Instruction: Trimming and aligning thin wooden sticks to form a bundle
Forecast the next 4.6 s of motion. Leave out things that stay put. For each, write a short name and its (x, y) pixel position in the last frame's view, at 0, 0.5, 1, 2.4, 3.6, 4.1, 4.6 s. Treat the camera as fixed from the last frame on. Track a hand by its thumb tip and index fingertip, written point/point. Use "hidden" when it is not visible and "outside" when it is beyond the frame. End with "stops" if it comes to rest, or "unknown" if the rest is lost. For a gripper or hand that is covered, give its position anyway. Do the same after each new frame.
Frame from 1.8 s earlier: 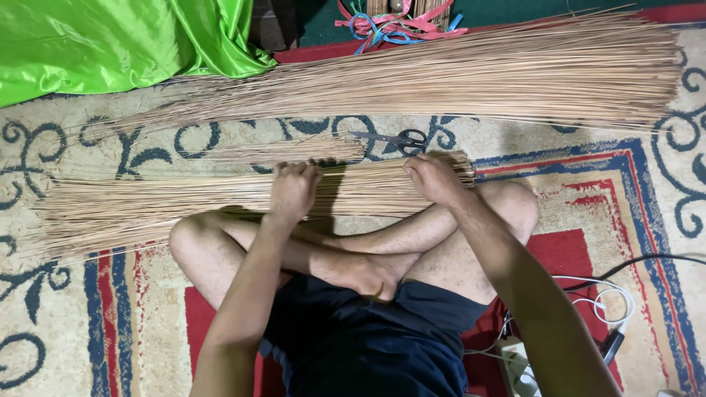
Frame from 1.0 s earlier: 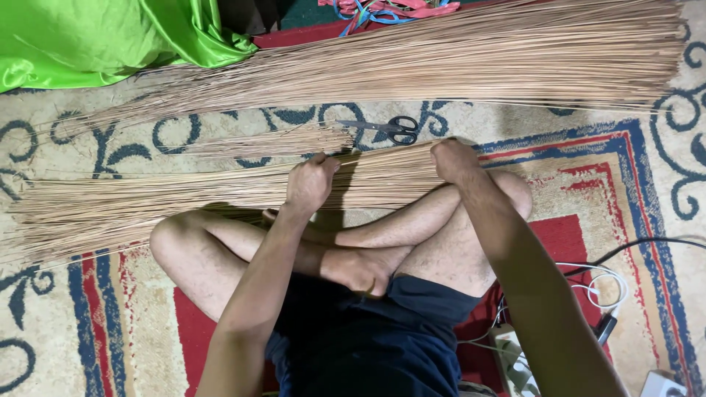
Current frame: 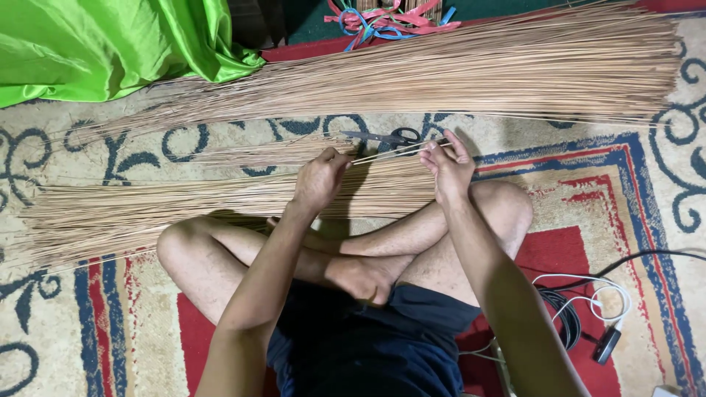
long thin wooden stick: (237, 183) (236, 189) (235, 190) (261, 182) (300, 179) (362, 175) (379, 177)
left hand: (348, 165)/(348, 165) (351, 170)/(351, 173) (352, 169)/(348, 176) (329, 183)/(330, 184) (320, 186)/(320, 186) (348, 185)/(349, 184) (344, 188)/(343, 185)
right hand: (431, 144)/(446, 132) (432, 146)/(452, 132) (434, 146)/(452, 132) (407, 173)/(403, 172) (411, 177)/(405, 172) (384, 181)/(374, 176) (411, 181)/(407, 181)

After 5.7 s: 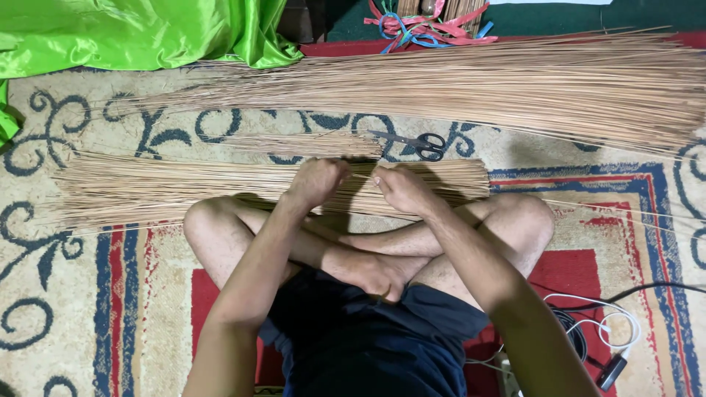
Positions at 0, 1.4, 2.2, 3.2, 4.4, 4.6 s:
black-handled scissors: (415, 143) (420, 143) (392, 140) (379, 147) (412, 128) (408, 134)
long thin wooden stick: (469, 191) (463, 174) (451, 174) (450, 174) (464, 182) (472, 181)
left hand: (341, 181)/(343, 179) (352, 161)/(355, 153) (353, 160)/(357, 150) (348, 160)/(352, 152) (346, 163)/(349, 155) (342, 162)/(346, 156)
right hand: (380, 185)/(375, 189) (429, 153)/(434, 144) (399, 147)/(408, 141) (377, 161)/(402, 151) (425, 146)/(429, 136) (420, 146)/(424, 136)

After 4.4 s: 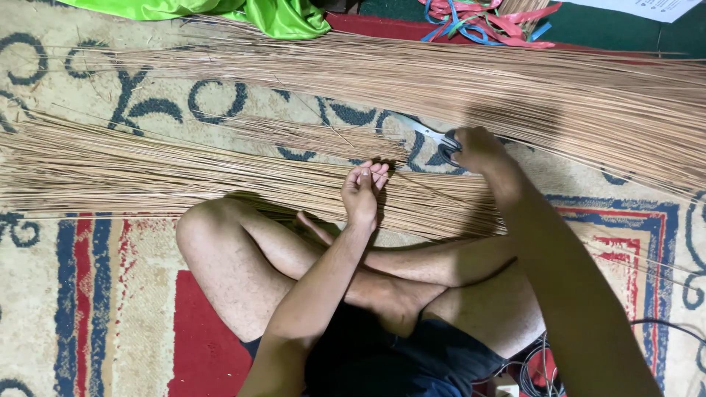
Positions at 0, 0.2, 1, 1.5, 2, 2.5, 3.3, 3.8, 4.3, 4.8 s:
long thin wooden stick: (496, 215) (505, 215) (490, 201) (463, 193) (415, 181) (319, 173) (304, 178) hidden hidden hidden
left hand: (365, 171)/(370, 162) (361, 170)/(366, 163) (305, 144)/(261, 147) (368, 185)/(372, 181) (374, 193)/(380, 189) (333, 183)/(332, 177) (319, 193)/(320, 190) (328, 190)/(325, 173) (334, 183)/(329, 165) (340, 177)/(330, 168)
right hand: (453, 162)/(458, 150) (445, 158)/(450, 147) (438, 189)/(434, 190) (435, 200)/(432, 201) (428, 204)/(425, 203) (444, 198)/(441, 196) (443, 207)/(442, 206) (509, 166)/(538, 182) (496, 170)/(526, 190) (377, 156)/(379, 153)

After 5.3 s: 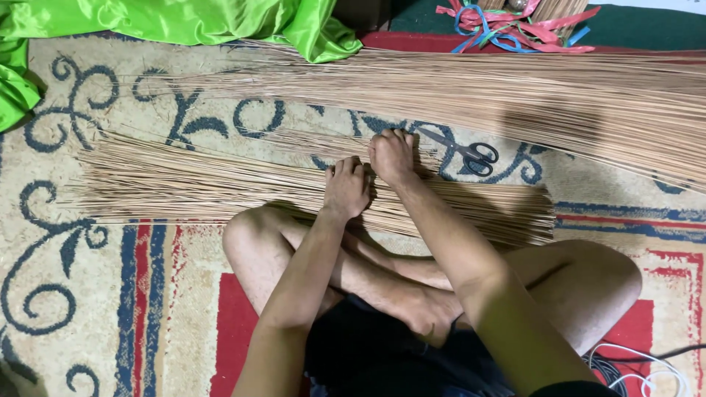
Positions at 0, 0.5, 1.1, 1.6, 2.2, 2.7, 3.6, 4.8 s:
long thin wooden stick: hidden hidden hidden hidden hidden hidden (497, 131) (463, 171)
left hand: (371, 181)/(362, 176) (370, 182)/(364, 175) (371, 183)/(364, 174) (374, 186)/(367, 170) (375, 185)/(371, 172) (378, 182)/(378, 172) (390, 183)/(394, 173) (405, 165)/(401, 168)
right hand: (371, 151)/(373, 150) (393, 154)/(396, 152) (380, 142)/(382, 140) (387, 153)/(383, 142) (464, 133)/(467, 125) (465, 133)/(470, 125) (470, 136)/(471, 130) (488, 180)/(484, 174)

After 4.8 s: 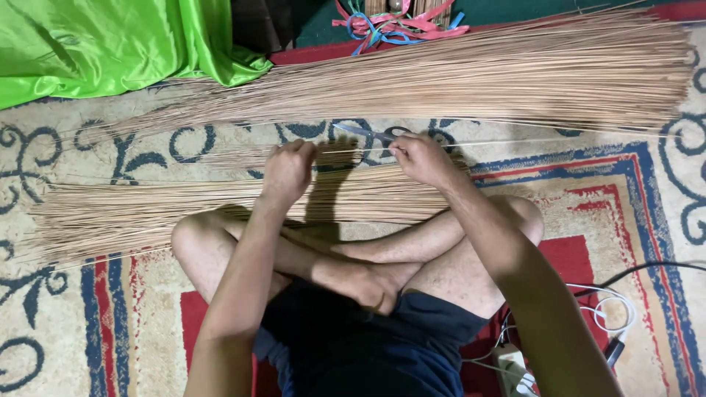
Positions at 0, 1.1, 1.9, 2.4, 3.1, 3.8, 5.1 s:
long thin wooden stick: (370, 150) (304, 180) (274, 182) (273, 184) (266, 192) (260, 175) (327, 179)
left hand: (316, 155)/(314, 159) (342, 185)/(342, 185) (371, 186)/(373, 185) (365, 182)/(364, 182) (350, 177)/(349, 178) (341, 177)/(342, 179) (339, 237)/(338, 232)
right hand: (394, 153)/(390, 150) (392, 184)/(388, 182) (457, 182)/(455, 181) (465, 182)/(462, 178) (463, 146)/(484, 133) (436, 150)/(461, 127) (353, 187)/(351, 184)

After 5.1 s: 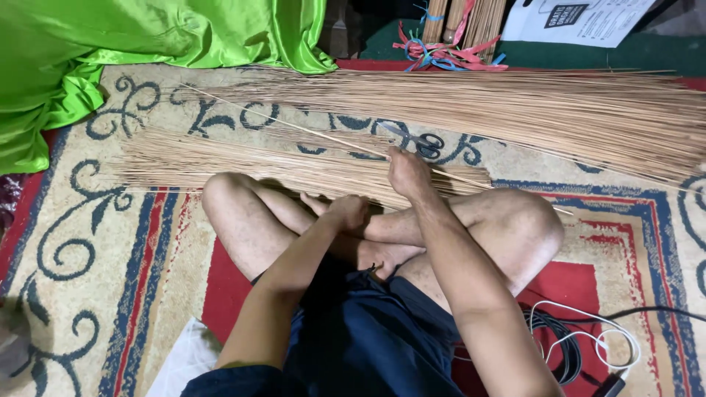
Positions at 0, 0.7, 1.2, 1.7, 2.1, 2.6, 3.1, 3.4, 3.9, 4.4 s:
long thin wooden stick: (370, 151) (372, 131) (379, 143) (370, 145) (362, 139) (360, 138) (367, 154) (360, 152) (370, 160) (369, 167)
left hand: (366, 211)/(366, 209) (373, 194)/(361, 181) (373, 234)/(352, 235) (356, 234)/(341, 239) (354, 240)/(344, 235) (358, 228)/(349, 229) (358, 238)/(346, 222) (366, 232)/(356, 213) (361, 229)/(340, 232) (359, 227)/(342, 231)
right hand: (389, 161)/(388, 161) (405, 150)/(400, 147) (401, 153)/(396, 151) (389, 153)/(387, 155) (398, 155)/(388, 151) (391, 155)/(389, 158) (403, 166)/(402, 169) (410, 168)/(407, 168) (411, 179)/(407, 179) (412, 179)/(409, 180)

